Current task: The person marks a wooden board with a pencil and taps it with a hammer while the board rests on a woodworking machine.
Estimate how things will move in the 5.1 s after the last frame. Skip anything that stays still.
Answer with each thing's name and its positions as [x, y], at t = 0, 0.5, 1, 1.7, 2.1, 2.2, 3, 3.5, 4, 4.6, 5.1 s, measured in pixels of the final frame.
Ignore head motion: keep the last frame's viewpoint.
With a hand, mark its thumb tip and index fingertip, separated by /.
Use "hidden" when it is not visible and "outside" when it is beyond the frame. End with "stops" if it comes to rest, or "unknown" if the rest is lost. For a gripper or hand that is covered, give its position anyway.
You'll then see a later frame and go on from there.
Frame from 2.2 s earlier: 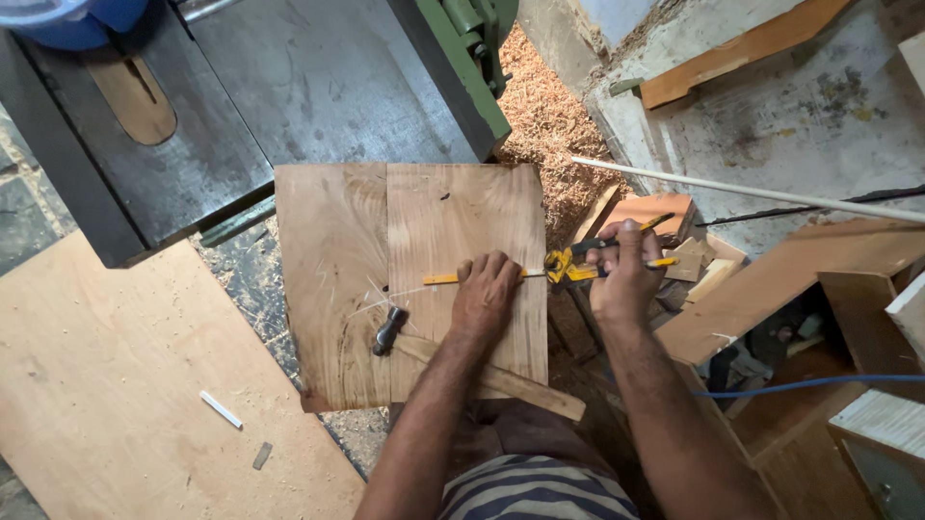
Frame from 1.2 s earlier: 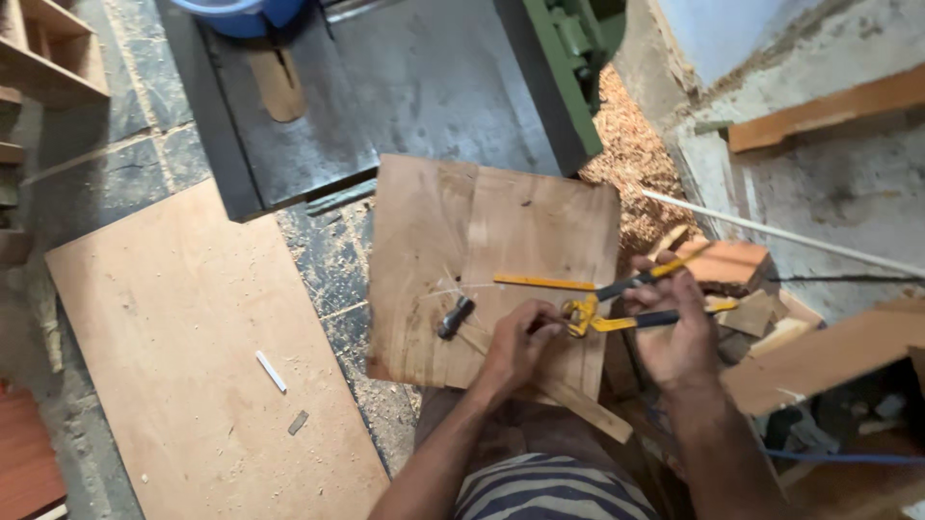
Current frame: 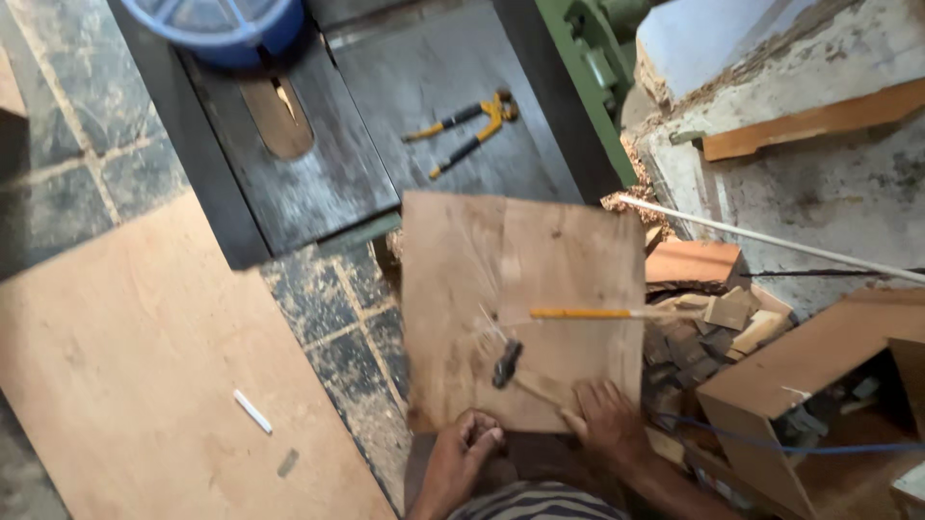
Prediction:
hammer with wooden handle: [567, 402] [589, 338] [583, 331] [578, 332] [575, 325] [574, 325] [575, 320] [574, 315] [571, 315] [572, 323] [567, 324]
left hand: [494, 430]/[493, 427] [544, 352]/[537, 330] [533, 334]/[527, 320] [531, 338]/[526, 329] stops
right hand: [565, 410]/[576, 388] [600, 368]/[609, 338] [592, 363]/[599, 334] [589, 360]/[597, 331] [584, 355]/[592, 328] [583, 354]/[590, 327] [587, 350]/[593, 322] [591, 345]/[596, 321] [591, 347]/[598, 322] [587, 355]/[590, 326] [582, 354]/[585, 327]

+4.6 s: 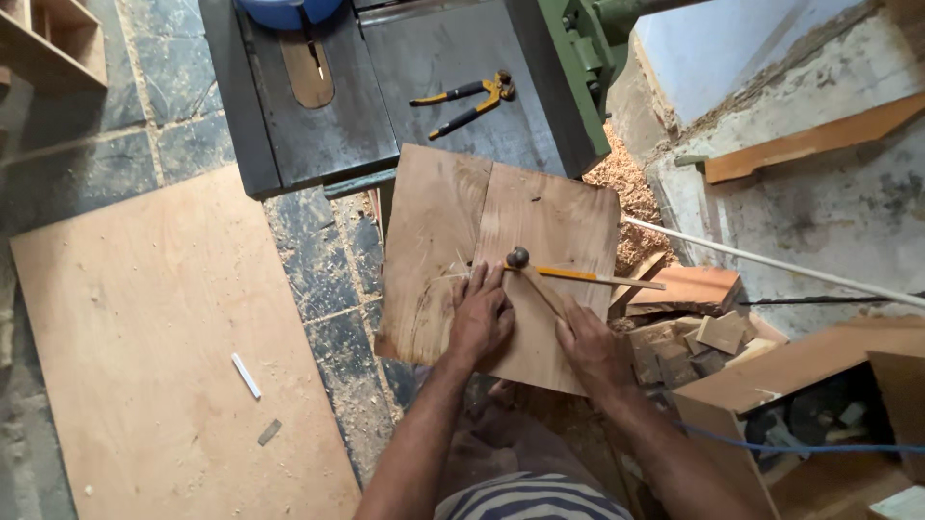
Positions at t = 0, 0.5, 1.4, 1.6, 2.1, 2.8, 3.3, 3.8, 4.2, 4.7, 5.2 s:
hammer with wooden handle: [551, 300] [548, 304] [670, 294] [668, 291] [660, 309] [662, 309] [661, 308] [662, 309] [664, 317] [657, 336] [649, 335]
left hand: [507, 315]/[502, 308] [506, 312]/[501, 306] [588, 276]/[586, 267] [594, 270]/[591, 260] [602, 278]/[599, 275] [598, 281]/[597, 277] [599, 281]/[596, 277] [603, 281]/[602, 277] [608, 282]/[608, 279] [606, 284]/[609, 277] [602, 288]/[604, 277]
right hand: [560, 327]/[566, 300] [556, 329]/[564, 305] [658, 272]/[661, 273] [655, 273]/[661, 274] [646, 294]/[651, 293] [645, 294]/[650, 293] [647, 293]/[652, 291] [647, 293]/[652, 291] [653, 301]/[653, 304] [653, 345]/[666, 324] [645, 346]/[661, 325]

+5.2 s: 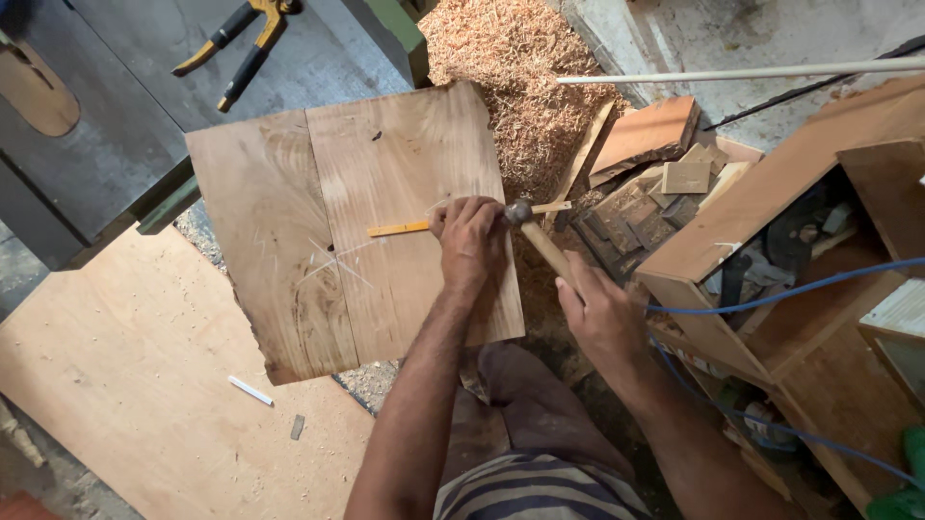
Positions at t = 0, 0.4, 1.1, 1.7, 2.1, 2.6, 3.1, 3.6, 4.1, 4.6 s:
hammer with wooden handle: [564, 267] [563, 268] [586, 288] [560, 261] [560, 259] [558, 259] [585, 289] [598, 314] [602, 331] [604, 329]
left hand: [505, 224]/[502, 211] [504, 223]/[501, 211] [488, 224]/[486, 210] [495, 222]/[495, 209] [493, 223]/[491, 208] [490, 220]/[490, 204] [493, 222]/[490, 204] [489, 219]/[488, 204] [491, 213]/[487, 202] [490, 206]/[486, 195]
right hand: [562, 281]/[574, 250] [560, 283]/[573, 251] [568, 273]/[572, 269] [556, 275]/[570, 240] [555, 273]/[571, 239] [554, 272]/[568, 241] [575, 290]/[587, 260] [589, 303]/[594, 279] [595, 308]/[597, 290] [597, 306]/[599, 288]

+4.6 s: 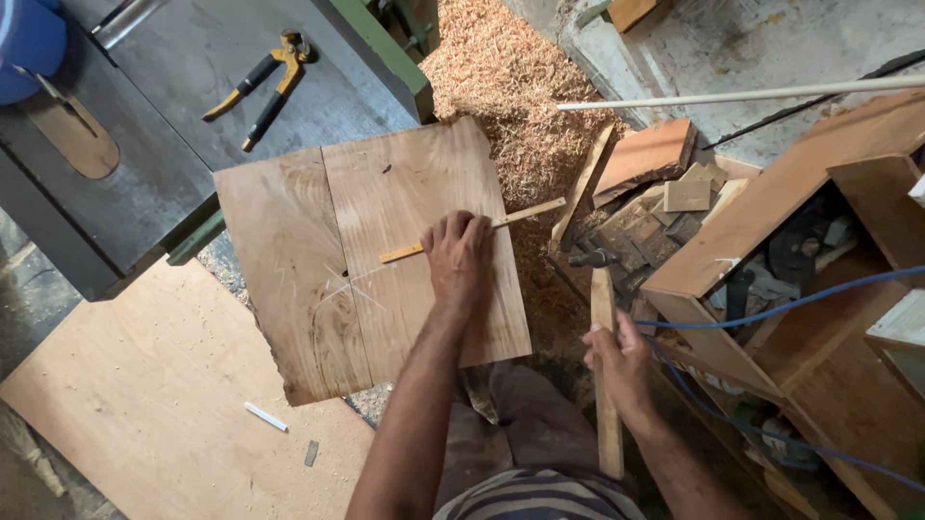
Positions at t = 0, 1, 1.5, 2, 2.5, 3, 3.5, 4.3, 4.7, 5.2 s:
yellow and black pincers: [266, 87] [266, 87] [266, 87] [266, 87] [266, 87] [266, 87] [266, 87] [299, 47] [409, 104] [409, 104]
hammer with wooden handle: [604, 350] [608, 353] [604, 352] [605, 355] [607, 361] [525, 271] [320, 25] [313, 31] stops
square wooden board: [376, 260] [376, 260] [376, 260] [376, 260] [376, 260] [376, 260] [376, 260] [367, 262] [392, 269] [377, 262]
left hand: [491, 233]/[487, 223] [492, 238]/[490, 230] [488, 234]/[487, 226] [487, 235]/[485, 227] [492, 240]/[489, 230] [378, 284]/[360, 264] [264, 323]/[241, 307] [297, 312]/[283, 282] [294, 309]/[258, 275] [288, 312]/[250, 277]
right hand: [597, 327]/[598, 309] [599, 329]/[599, 312] [597, 329]/[596, 313] [597, 331]/[596, 318] [597, 332]/[597, 317] [526, 316]/[541, 272] [332, 58]/[343, 32] [295, 96]/[296, 55] [528, 269]/[562, 251] [501, 294]/[516, 267]

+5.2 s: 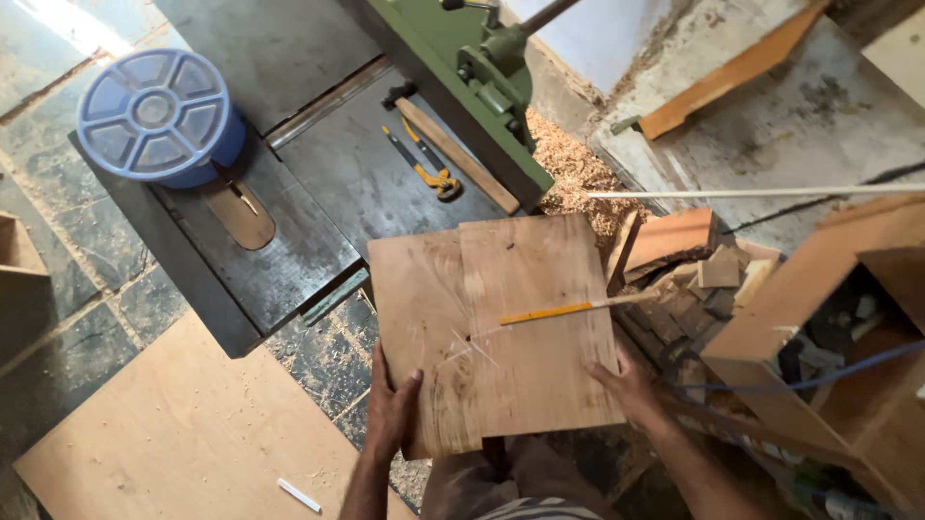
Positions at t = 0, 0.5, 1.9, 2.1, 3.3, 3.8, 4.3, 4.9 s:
square wooden board: [494, 332] [510, 329] [398, 315] [410, 303] [392, 360] [356, 305] [346, 300] [341, 301]
left hand: [419, 374]/[377, 341] [422, 356]/[403, 336] [314, 326]/[294, 309] [329, 323]/[300, 307] [251, 217]/[212, 183] [267, 319]/[250, 289] [261, 310]/[246, 281] [255, 310]/[245, 283]
right hand: [592, 367]/[599, 342] [587, 357]/[596, 333] [474, 348]/[495, 318] [485, 334]/[500, 311] [472, 393]/[504, 371] [445, 369]/[476, 344] [433, 363]/[465, 340] [429, 364]/[465, 340]

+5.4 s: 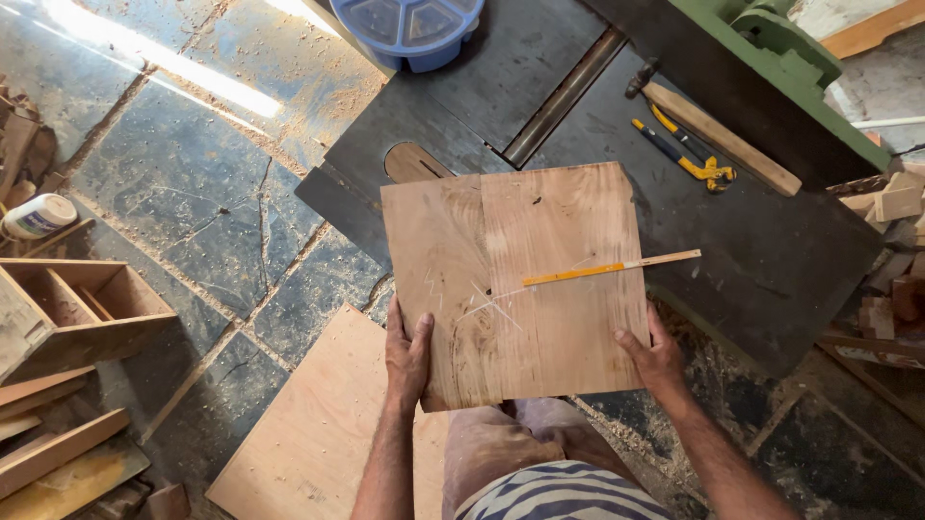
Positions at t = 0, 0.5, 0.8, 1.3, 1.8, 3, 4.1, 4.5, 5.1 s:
thin orange and tan stick: [613, 267] [613, 267] [613, 267] [613, 267] [613, 267] [610, 256] [612, 263] [615, 269] [593, 219]
left hand: [428, 316]/[402, 287] [429, 317]/[402, 288] [430, 317]/[400, 285] [431, 317]/[398, 287] [461, 313]/[406, 285] [509, 317]/[506, 229] [506, 319]/[510, 231] [508, 316]/[511, 230] [509, 317]/[523, 234]
right hand: [618, 333]/[640, 299] [619, 336]/[643, 301] [620, 334]/[645, 300] [617, 331]/[639, 296] [629, 320]/[649, 290] [645, 253]/[648, 242] [647, 259]/[654, 252] [652, 266]/[657, 259] [620, 198]/[624, 193]

